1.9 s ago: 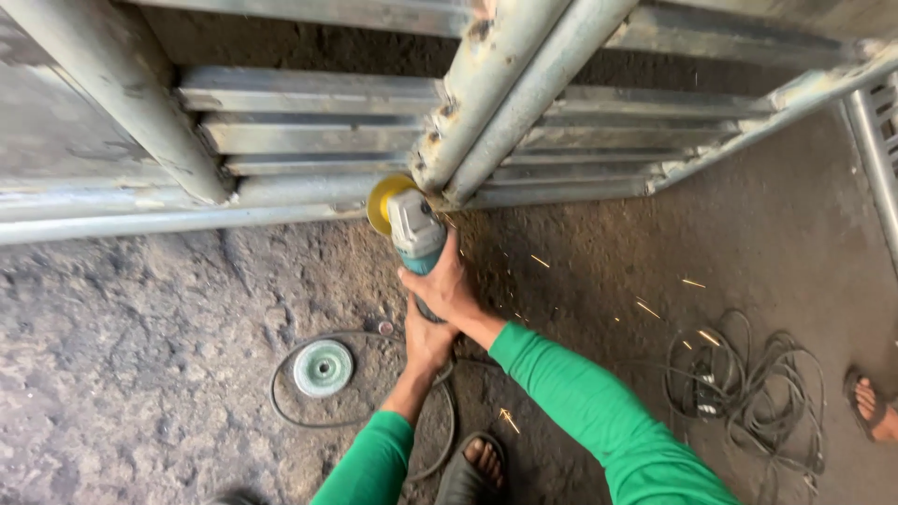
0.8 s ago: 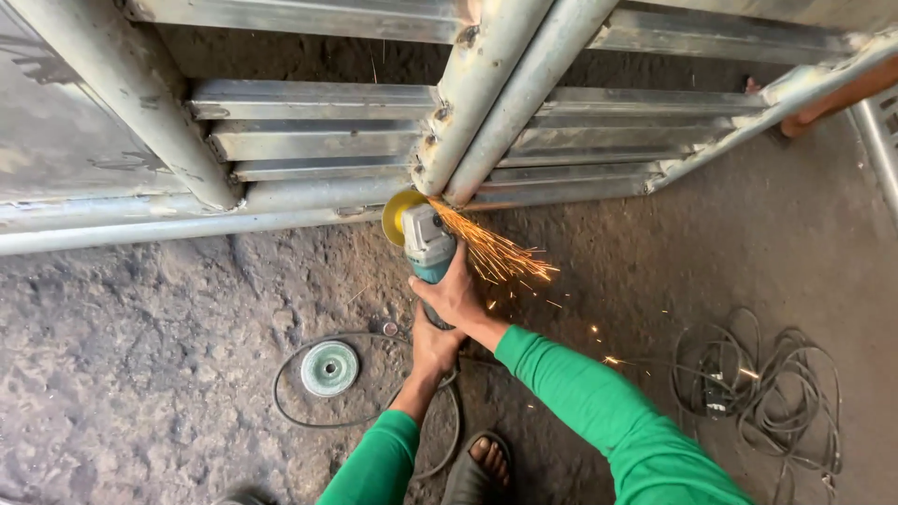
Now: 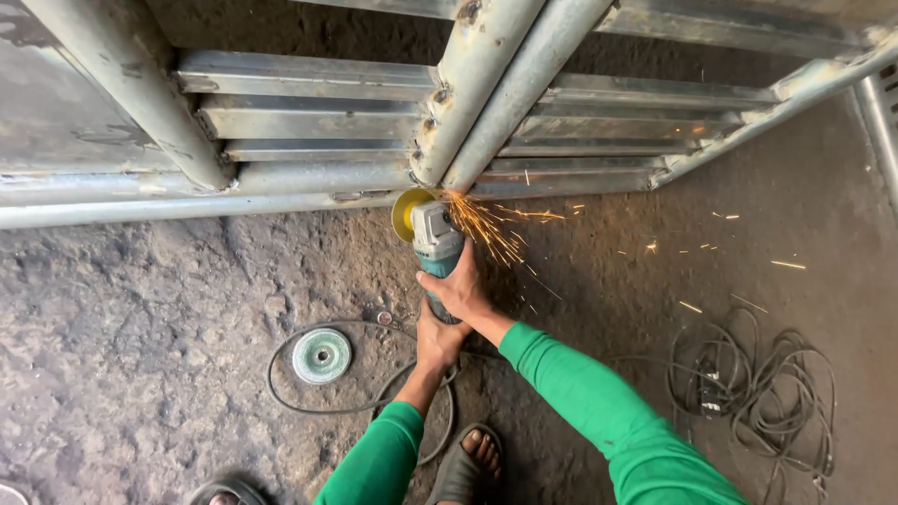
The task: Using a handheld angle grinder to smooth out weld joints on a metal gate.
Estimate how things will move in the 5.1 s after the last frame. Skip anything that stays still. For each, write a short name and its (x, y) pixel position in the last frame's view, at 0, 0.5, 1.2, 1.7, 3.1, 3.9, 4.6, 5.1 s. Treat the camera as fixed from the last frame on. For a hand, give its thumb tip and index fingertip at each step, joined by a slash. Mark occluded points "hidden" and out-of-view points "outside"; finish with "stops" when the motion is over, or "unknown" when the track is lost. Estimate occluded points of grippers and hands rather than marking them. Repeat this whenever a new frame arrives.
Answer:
teal angle grinder: (436, 248) (430, 241) (433, 240) (421, 233) (447, 244) (441, 247) (434, 241) (430, 239)
left hand: (483, 311)/(440, 294) (482, 298)/(434, 278) (481, 298)/(440, 281) (478, 293)/(437, 280) (485, 312)/(449, 295) (487, 303)/(442, 278) (486, 306)/(447, 283) (484, 310)/(445, 283)
right hand: (413, 275)/(457, 234) (409, 272)/(452, 226) (407, 266)/(445, 222) (402, 264)/(443, 216) (409, 271)/(460, 228) stops

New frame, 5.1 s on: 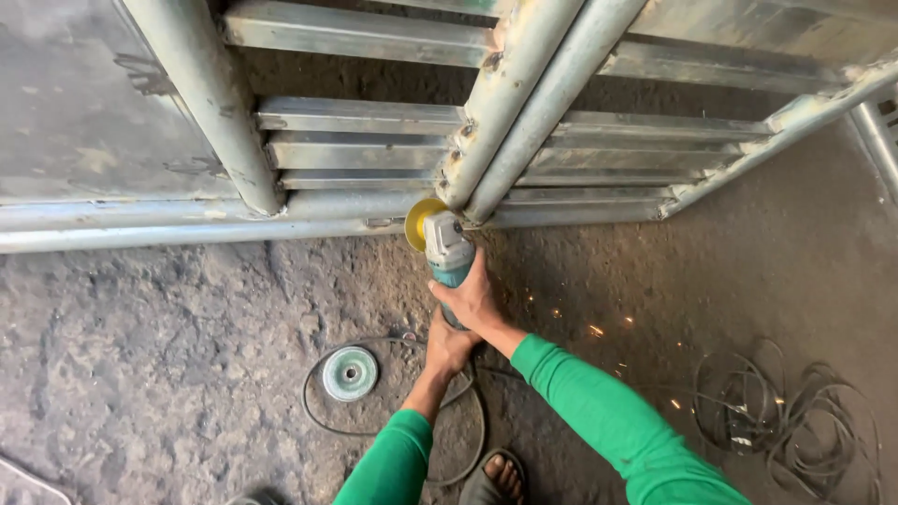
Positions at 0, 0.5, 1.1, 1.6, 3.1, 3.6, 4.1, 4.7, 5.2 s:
teal angle grinder: (448, 255) (445, 239) (424, 241) (420, 254) (426, 262) (434, 252) stops
left hand: (498, 324)/(462, 299) (493, 321)/(454, 295) (410, 318)/(377, 287) (370, 318)/(354, 283) (375, 323)/(360, 285) (380, 326)/(366, 282) (385, 325)/(366, 285) (387, 328)/(366, 286) (391, 329)/(369, 284)
right hand: (425, 281)/(470, 244) (414, 279)/(470, 240) (393, 253)/(434, 239) (411, 239)/(430, 243) (418, 240)/(436, 247) (418, 242)/(437, 246) (417, 242)/(441, 243) (411, 239)/(431, 245) (416, 238)/(431, 244)

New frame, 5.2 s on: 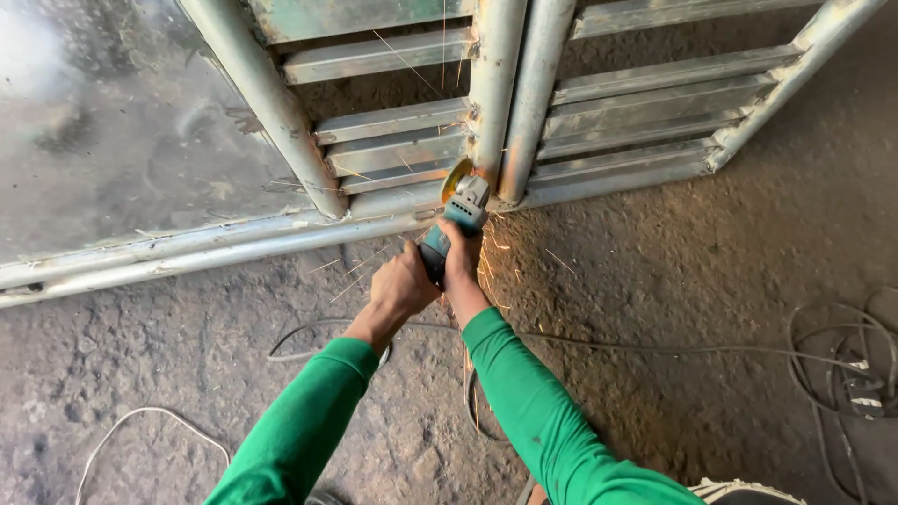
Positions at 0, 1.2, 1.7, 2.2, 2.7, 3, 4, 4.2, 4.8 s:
left hand: (434, 292)/(411, 259) (438, 289)/(416, 260) (436, 292)/(416, 263) (438, 292)/(419, 269) (435, 289)/(417, 265) (437, 287)/(420, 264) (446, 295)/(427, 272) (447, 294)/(426, 271) (438, 306)/(415, 282)

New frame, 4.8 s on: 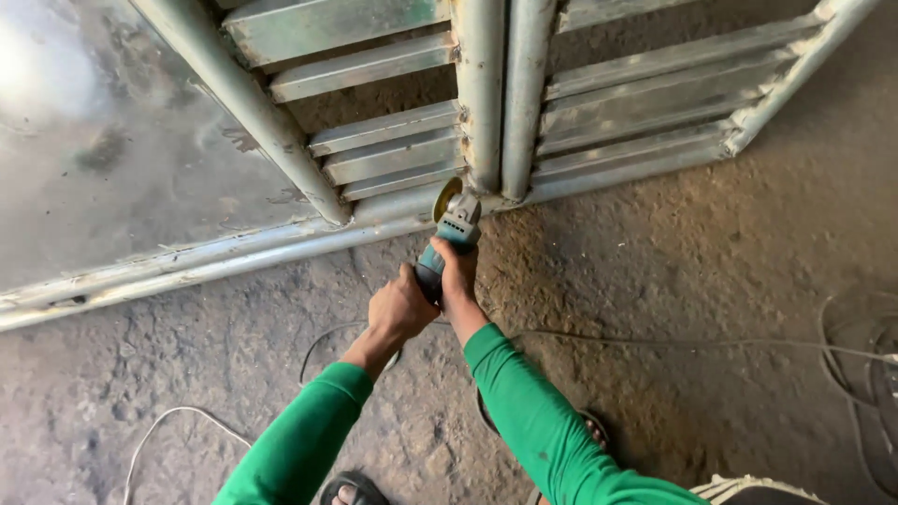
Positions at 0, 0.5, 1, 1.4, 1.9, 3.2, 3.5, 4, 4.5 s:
teal angle grinder: (450, 236) (446, 239) (450, 218) (450, 213) (452, 215) (449, 221) (459, 242) (459, 242) (456, 215)
left hand: (429, 311)/(407, 287) (417, 300)/(400, 271) (418, 283)/(402, 250) (424, 284)/(401, 246) (422, 285)/(404, 251) (420, 290)/(400, 267) (422, 291)/(406, 269) (424, 294)/(411, 272) (428, 274)/(406, 250)
right hand: (435, 232)/(454, 236) (427, 226)/(459, 225) (425, 212)/(460, 211) (423, 208)/(462, 204) (425, 207)/(460, 206) (429, 231)/(456, 220) (437, 236)/(461, 224) (432, 224)/(445, 228) (425, 200)/(459, 202)

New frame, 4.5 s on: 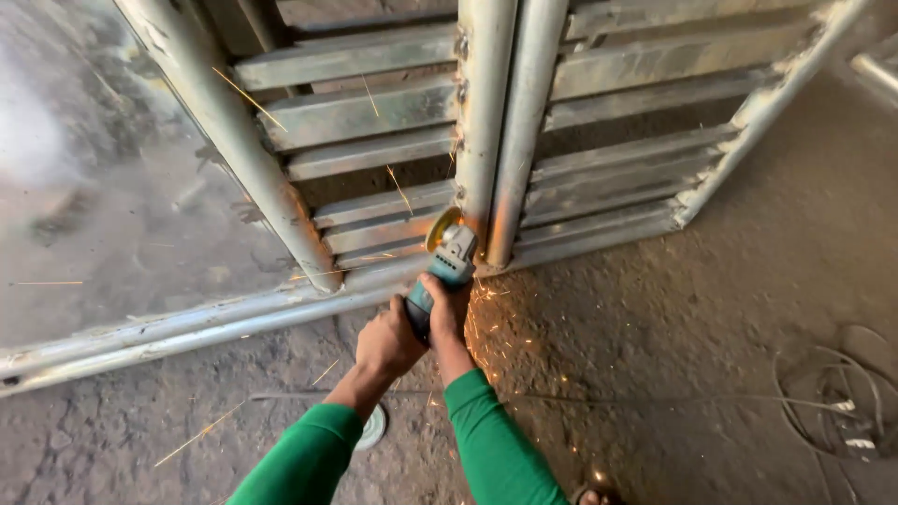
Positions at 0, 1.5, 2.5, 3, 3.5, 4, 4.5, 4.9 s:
teal angle grinder: (443, 271) (442, 262) (442, 257) (442, 264) (444, 267) (441, 276) (446, 289) (422, 335)
left hand: (420, 331)/(396, 308) (423, 332)/(400, 306) (422, 329)/(397, 303) (425, 335)/(397, 309) (423, 331)/(397, 310) (416, 349)/(390, 320) (430, 374)/(425, 366) (451, 380)/(426, 369)
right hand: (415, 260)/(445, 258) (415, 263)/(448, 254) (417, 257)/(445, 255) (418, 258)/(439, 261) (431, 278)/(448, 262) (427, 280)/(435, 266) (445, 296)/(440, 277) (426, 322)/(417, 312)

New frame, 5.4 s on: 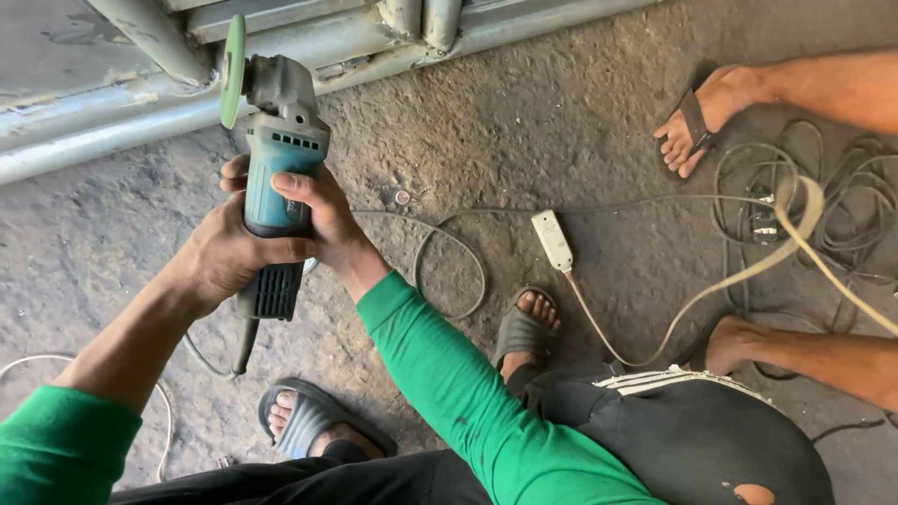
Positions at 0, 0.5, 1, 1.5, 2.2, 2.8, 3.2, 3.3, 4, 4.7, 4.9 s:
teal angle grinder: (281, 171) (278, 169) (303, 178) (414, 158) (431, 134) (417, 171) (419, 173) (406, 150) (422, 163) (426, 168) (429, 165)
black extension socket with cable: (763, 216) (763, 216) (763, 216) (763, 216) (763, 216) (695, 210) (722, 199) (733, 159) (834, 178) hidden hidden
white power strip: (551, 240) (551, 240) (551, 240) (551, 240) (551, 240) (551, 240) (551, 240) (551, 240) (551, 240) (551, 240) (594, 243)
grinder power cord with plug: (761, 201) (761, 201) (761, 201) (761, 201) (799, 194) (724, 188) (761, 173) (761, 137) (729, 147) (612, 279) (624, 265)
left hand: (334, 250)/(297, 218) (290, 252)/(261, 200) (311, 251)/(281, 220) (405, 227)/(382, 188) (409, 187)/(388, 153) (399, 197)/(383, 158) (404, 199)/(378, 159) (397, 208)/(372, 166) (404, 202)/(381, 168) (413, 207)/(389, 167) (412, 209)/(391, 170)
right hand: (276, 180)/(254, 145) (276, 182)/(249, 160) (330, 210)/(302, 206) outside (786, 211)/(794, 208) (714, 196)/(711, 206) (733, 210)/(696, 196) (763, 177)/(769, 169) (730, 187)/(728, 176) (585, 297)/(602, 284) (618, 293)/(623, 287)

